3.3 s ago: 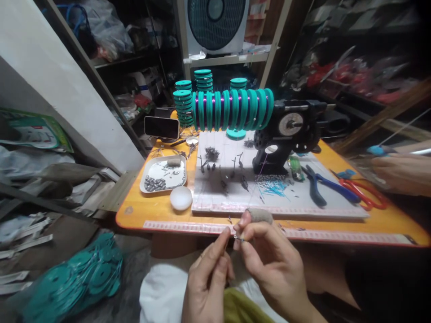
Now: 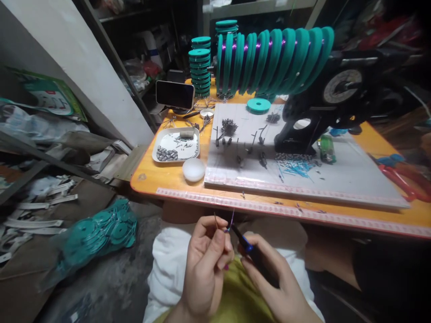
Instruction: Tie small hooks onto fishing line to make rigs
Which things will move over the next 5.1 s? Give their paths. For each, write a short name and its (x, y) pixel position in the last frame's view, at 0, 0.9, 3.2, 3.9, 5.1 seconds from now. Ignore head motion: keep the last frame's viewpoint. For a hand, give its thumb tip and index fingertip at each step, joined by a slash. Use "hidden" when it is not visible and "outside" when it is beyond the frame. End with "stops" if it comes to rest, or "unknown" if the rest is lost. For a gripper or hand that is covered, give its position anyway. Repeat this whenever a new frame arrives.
blue-handled pliers: (251, 251) (247, 253) (371, 177) stops
red-handled scissors: (397, 178) (397, 178) (397, 178) (397, 178) outside
pink-handled hook tool: (225, 260) (229, 272) (247, 216) (241, 213) hidden
thin purple fishing line: (231, 222) (225, 220) (263, 197) (255, 201) hidden
dark sinker on a stem: hidden hidden (241, 196) (247, 200) (246, 170)
left hand: (223, 227)/(224, 229) (207, 220)/(214, 247) (225, 206)/(234, 235) (223, 189)/(227, 221) unknown
right hand: (243, 257)/(238, 248) (243, 260)/(234, 248) (295, 190)/(263, 200) (286, 186)/(269, 204) outside

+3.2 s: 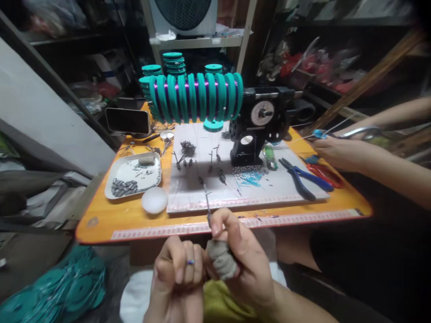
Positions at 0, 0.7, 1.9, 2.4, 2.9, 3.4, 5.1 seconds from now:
red-handled scissors: (323, 173) (323, 173) (343, 189) (372, 214) (242, 318) (237, 316) (336, 189)
pink-handled hook tool: (191, 262) (197, 253) hidden (205, 298) (200, 306) (202, 313) hidden
thin purple fishing line: (205, 235) (205, 236) hidden (204, 259) (198, 259) (202, 260) (154, 256)
dark sinker on a stem: (209, 216) (217, 218) (211, 188) hidden hidden hidden hidden
left hand: (161, 263)/(182, 288) (170, 232)/(181, 265) unknown
right hand: (231, 223)/(210, 235) (229, 215)/(220, 233) (351, 192)/(348, 195) (364, 218)/(378, 197) (240, 319)/(221, 292) (234, 303)/(218, 278) (195, 193)/(185, 165)

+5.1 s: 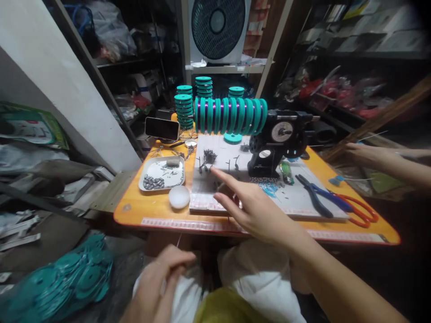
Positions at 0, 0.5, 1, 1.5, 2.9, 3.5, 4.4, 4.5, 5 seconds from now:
pink-handled hook tool: hidden (158, 207) (146, 206) stops
thin purple fishing line: (179, 242) (195, 234) (215, 224) hidden hidden (240, 255) (232, 250) (233, 251) (244, 253)
dark sinker on a stem: hidden hidden (216, 209) (218, 192) stops
small blue sleeve tube: hidden hidden hidden hidden (294, 195) (246, 256) stops
left hand: (184, 267)/(192, 264) (164, 202)/(168, 188) unknown
right hand: (222, 190)/(215, 167) (213, 154)/(213, 166) (212, 223)/(204, 218) (241, 313)/outside (297, 195)/(292, 199) (256, 249)/(255, 243) (235, 247)/(235, 247) (237, 252)/(237, 251) (248, 252)/(251, 253)

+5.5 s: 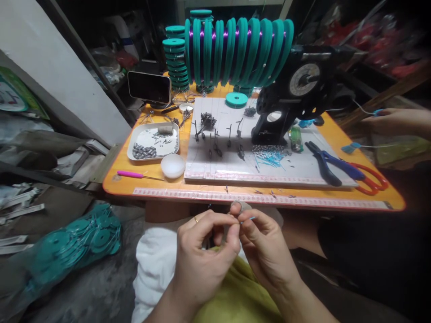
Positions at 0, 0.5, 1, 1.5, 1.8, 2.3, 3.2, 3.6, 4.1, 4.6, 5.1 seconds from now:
thin purple fishing line: (239, 222) (237, 222) (235, 223) (236, 220) (232, 222) (232, 225) (238, 228) (231, 225) (230, 224) (234, 225) (227, 227)
left hand: (231, 227)/(238, 229) (230, 227)/(237, 229) (229, 226)/(237, 228) (230, 225)/(238, 211) (224, 223)/(232, 226) (222, 225)/(229, 231) (228, 230)/(243, 230) (226, 226)/(229, 229) (224, 227)/(228, 228) (229, 227)/(232, 229) (222, 228)/(224, 231)
right hand: (245, 222)/(242, 220) (241, 222)/(239, 220) (239, 224)/(238, 220) (236, 219)/(236, 226) (235, 221)/(235, 222) (233, 224)/(235, 225) (240, 240)/(239, 234) (297, 164)/(296, 165) (300, 178)/(295, 176) (294, 195)/(292, 193) (244, 222)/(242, 224)

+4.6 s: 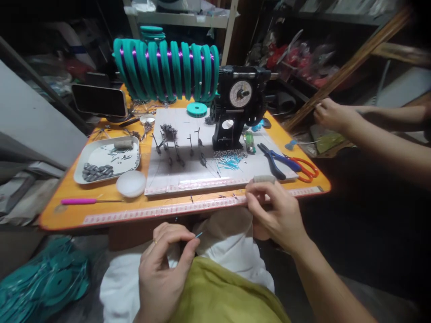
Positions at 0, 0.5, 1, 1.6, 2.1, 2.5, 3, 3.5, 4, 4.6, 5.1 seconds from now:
thin purple fishing line: (195, 237) (187, 241) (190, 241) (190, 244) (196, 212) (198, 206) (202, 204) (214, 202) (219, 202) (215, 202) (214, 202)
small blue sleeve tube: (199, 235) (191, 238) (192, 239) (194, 243) hidden hidden hidden hidden hidden hidden hidden
left hand: (192, 239)/(192, 242) (184, 243)/(183, 247) (188, 244)/(187, 245) (189, 243)/(189, 245) (171, 217)/(177, 216) (186, 210)/(190, 211) (188, 208)/(194, 208) (190, 207)/(200, 207) (193, 207)/(201, 207) (193, 207)/(197, 208) (190, 206)/(194, 209)
right hand: (247, 195)/(245, 194) (201, 233)/(200, 234) (194, 241)/(193, 243) (201, 242)/(199, 246) (219, 207)/(216, 207) (220, 218)/(210, 202) (222, 222)/(213, 202) (240, 218)/(233, 198) (243, 215)/(237, 195) stops

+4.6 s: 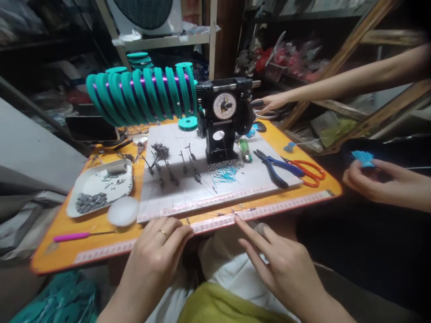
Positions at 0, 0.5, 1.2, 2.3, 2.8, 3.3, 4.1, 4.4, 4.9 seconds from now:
thin purple fishing line: (213, 224) (212, 224) (189, 235) (175, 256) (169, 251) (168, 250) (166, 242) (183, 244) (183, 237)
small blue sleeve tube: hidden hidden hidden (175, 255) (168, 252) (168, 252) (166, 249) (182, 250) hidden
left hand: (188, 233)/(193, 233) (185, 233)/(190, 235) (180, 237)/(188, 238) (174, 254)/(182, 244) (168, 260)/(173, 255) (166, 263)/(170, 259) (164, 257)/(172, 253) (179, 254)/(188, 255) (187, 241)/(190, 241)
right hand: (247, 239)/(237, 215) (246, 239)/(237, 214) (230, 263)/(230, 235) (180, 257)/(177, 260) (174, 258)/(172, 257) (226, 240)/(220, 222) (247, 226)/(234, 223) (213, 280)/(199, 269) (255, 298)/(236, 293)

